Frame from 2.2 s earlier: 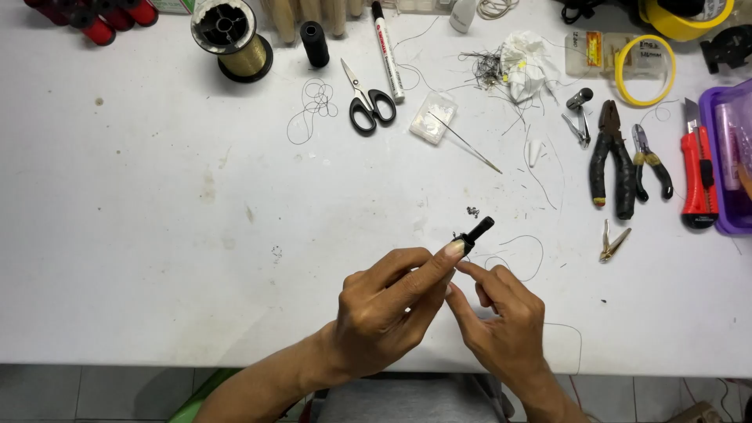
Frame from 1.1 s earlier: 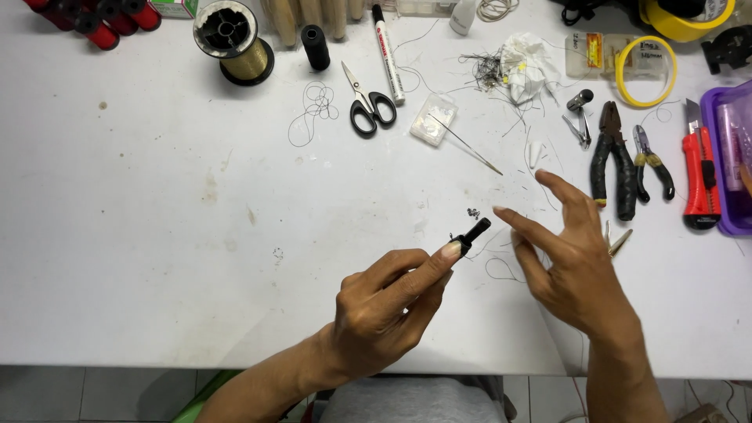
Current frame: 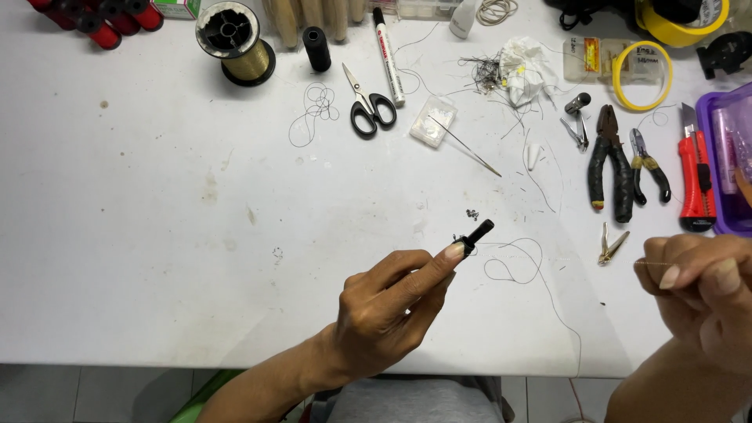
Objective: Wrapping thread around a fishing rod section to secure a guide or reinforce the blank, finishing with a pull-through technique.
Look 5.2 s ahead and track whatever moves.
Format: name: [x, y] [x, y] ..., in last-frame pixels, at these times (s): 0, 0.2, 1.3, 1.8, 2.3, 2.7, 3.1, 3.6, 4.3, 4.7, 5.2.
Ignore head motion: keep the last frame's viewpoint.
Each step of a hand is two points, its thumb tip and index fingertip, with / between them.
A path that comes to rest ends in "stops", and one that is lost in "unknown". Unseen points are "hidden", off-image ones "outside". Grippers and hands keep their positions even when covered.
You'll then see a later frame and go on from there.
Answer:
black fishing rod section: [465, 246] [467, 248] [468, 242] [468, 241] [475, 247] [477, 249] [476, 249] [478, 250] [475, 245] [505, 277] [507, 287]
thin wrapping thread: [587, 258] [595, 249] [505, 244] [484, 247] [486, 251] [498, 248] [504, 255] [491, 265] [518, 293] [530, 232] [471, 237]
left hand: [441, 266]/[453, 250] [443, 269]/[453, 255] [447, 261]/[457, 246] [448, 263]/[456, 245] [453, 269]/[462, 251] [454, 270]/[466, 254] [451, 269]/[463, 255] [453, 271]/[466, 254] [452, 265]/[464, 250] [480, 303]/[494, 280] [485, 312]/[497, 288]
right hand: [718, 268]/[672, 285] [713, 229]/[671, 249] [522, 237]/[612, 172] [482, 268]/[474, 249] [541, 262]/[513, 178] [516, 246]/[512, 248] [525, 260]/[523, 262] [539, 263]/[528, 217] [545, 333]/[543, 332] [552, 206]/[548, 201] [457, 204]/[453, 216]

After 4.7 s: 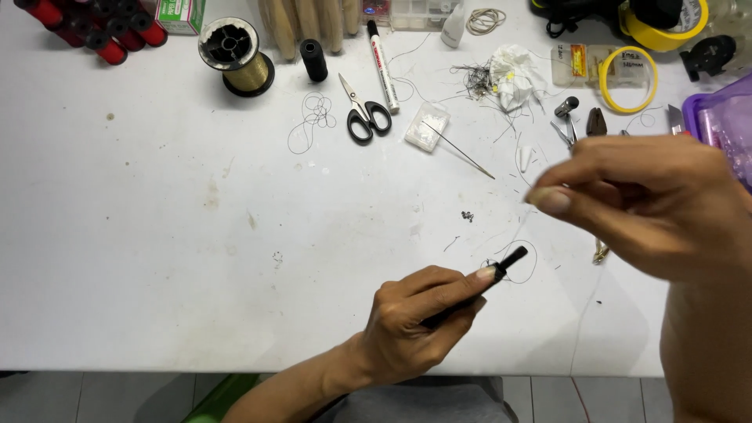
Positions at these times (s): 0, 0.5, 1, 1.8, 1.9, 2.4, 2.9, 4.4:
black fishing rod section: [497, 271] [499, 280] [480, 264] [473, 250] [474, 256] [466, 262] [475, 255] [480, 261]
thin wrapping thread: [518, 226] [464, 234] [501, 220] [488, 285] [489, 281] [481, 268] [487, 266] [493, 273]
left hand: [474, 298]/[485, 274] [479, 306]/[488, 281] [461, 289]/[470, 267] [455, 275]/[462, 250] [460, 287]/[463, 256] [447, 300]/[457, 253] [459, 282]/[463, 254] [463, 285]/[470, 261]
right hand: [537, 200]/[534, 195] [449, 203]/[446, 215] [505, 191]/[505, 153] [503, 295]/[489, 290] [501, 292]/[474, 292] [526, 249]/[451, 240] [525, 261]/[488, 234] [515, 282]/[519, 226]

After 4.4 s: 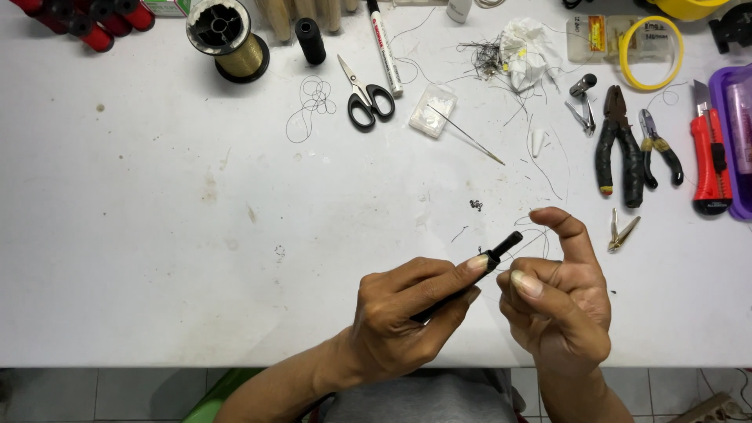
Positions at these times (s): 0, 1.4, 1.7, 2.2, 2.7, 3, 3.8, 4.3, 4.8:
left hand: [471, 285]/[478, 261] [472, 297]/[448, 278] [467, 293]/[462, 282] [480, 304]/[457, 280] [471, 301]/[468, 289] [473, 299]/[476, 280] [480, 306]/[473, 275] [470, 295]/[475, 280] [480, 307]/[481, 284]
right hand: [527, 280]/[531, 220] [540, 282]/[535, 218] [542, 284]/[538, 219] [540, 288]/[537, 224] [545, 287]/[541, 225] [546, 287]/[540, 223] [549, 287]/[544, 225] [548, 288]/[545, 226] [547, 291]/[546, 233]

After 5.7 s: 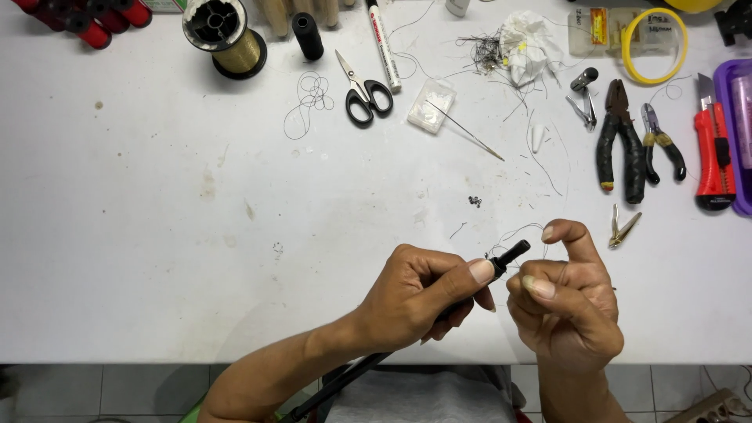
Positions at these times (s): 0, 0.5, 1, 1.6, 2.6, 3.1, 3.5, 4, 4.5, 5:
black fishing rod section: [495, 267] [487, 257] [486, 256] [484, 248] [463, 233] [462, 230] [465, 237] [470, 237] [472, 243] [473, 250]
thin wrapping thread: [513, 268] [504, 265] [514, 260] [536, 260] hidden hidden hidden [498, 250] [489, 272] [492, 269]
left hand: [489, 267]/[485, 315] [480, 258]/[475, 303] [480, 258]/[472, 302] [476, 252]/[470, 296] [459, 240]/[452, 283] [456, 236]/[447, 282] [461, 244]/[456, 286] [464, 243]/[456, 288] [465, 246]/[459, 292] [464, 249]/[458, 303]
right hand: [540, 285]/[548, 243] [517, 280]/[514, 267] [534, 278]/[513, 243] [583, 268]/[571, 276] unknown

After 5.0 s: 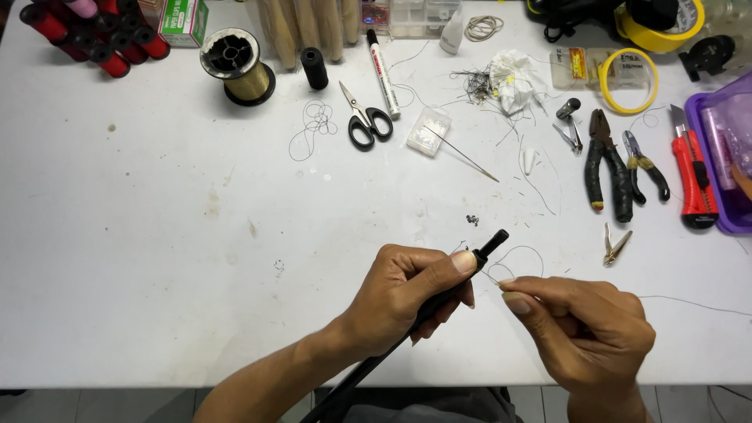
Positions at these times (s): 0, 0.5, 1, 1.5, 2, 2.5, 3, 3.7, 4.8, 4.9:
black fishing rod section: [478, 257] [476, 256] [476, 257] [485, 260] [490, 265] [492, 268] [499, 272] [502, 272] [497, 267] [495, 266]
thin wrapping thread: [496, 281] [499, 276] [507, 277] [510, 280] [511, 281] [508, 283] [511, 285] [515, 281] [538, 278] [542, 280]
left hand: [469, 256]/[464, 313] [466, 250]/[477, 305] [484, 294]/[447, 285] [482, 283]/[478, 298] [488, 298]/[470, 296] [488, 299]/[488, 294] [490, 305]/[484, 305] [490, 302]/[483, 269] [474, 289]/[484, 268] [473, 288]/[484, 266]
right hand: [511, 291]/[513, 282] [516, 285]/[519, 275] [524, 285]/[530, 275] [524, 285]/[531, 280] [527, 287]/[532, 282] [521, 288]/[527, 283] [520, 287]/[526, 284] [521, 286]/[524, 282] [584, 302]/[526, 226] [598, 295]/[522, 228]

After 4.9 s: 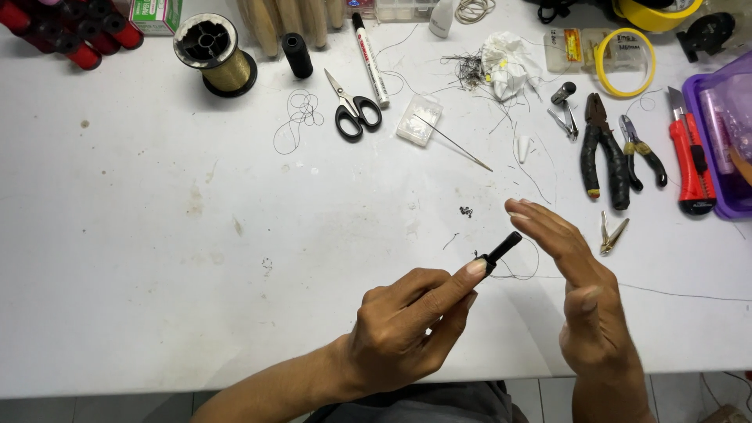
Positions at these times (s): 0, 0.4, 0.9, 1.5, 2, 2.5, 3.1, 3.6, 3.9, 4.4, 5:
thin wrapping thread: [535, 277] [508, 280] [586, 280] [491, 268] [503, 262] [504, 274] [509, 276] stops
left hand: [463, 286]/[474, 264] [456, 282]/[468, 262] [453, 280]/[462, 261] [449, 280]/[463, 261] [460, 281]/[471, 262] [456, 281]/[475, 267] [469, 300]/[478, 272] [468, 306]/[458, 253] [468, 303]/[467, 261] [477, 307]/[467, 295] [485, 311]/[468, 293]
right hand: [593, 294]/[514, 221] [595, 280]/[502, 283] [718, 277]/[685, 310] [571, 294]/[445, 259] [521, 262]/[514, 265] [534, 271]/[527, 266] [538, 295]/[547, 245] [544, 295]/[552, 246] [543, 294]/[551, 246] [542, 293]/[552, 250] [544, 297]/[557, 258]

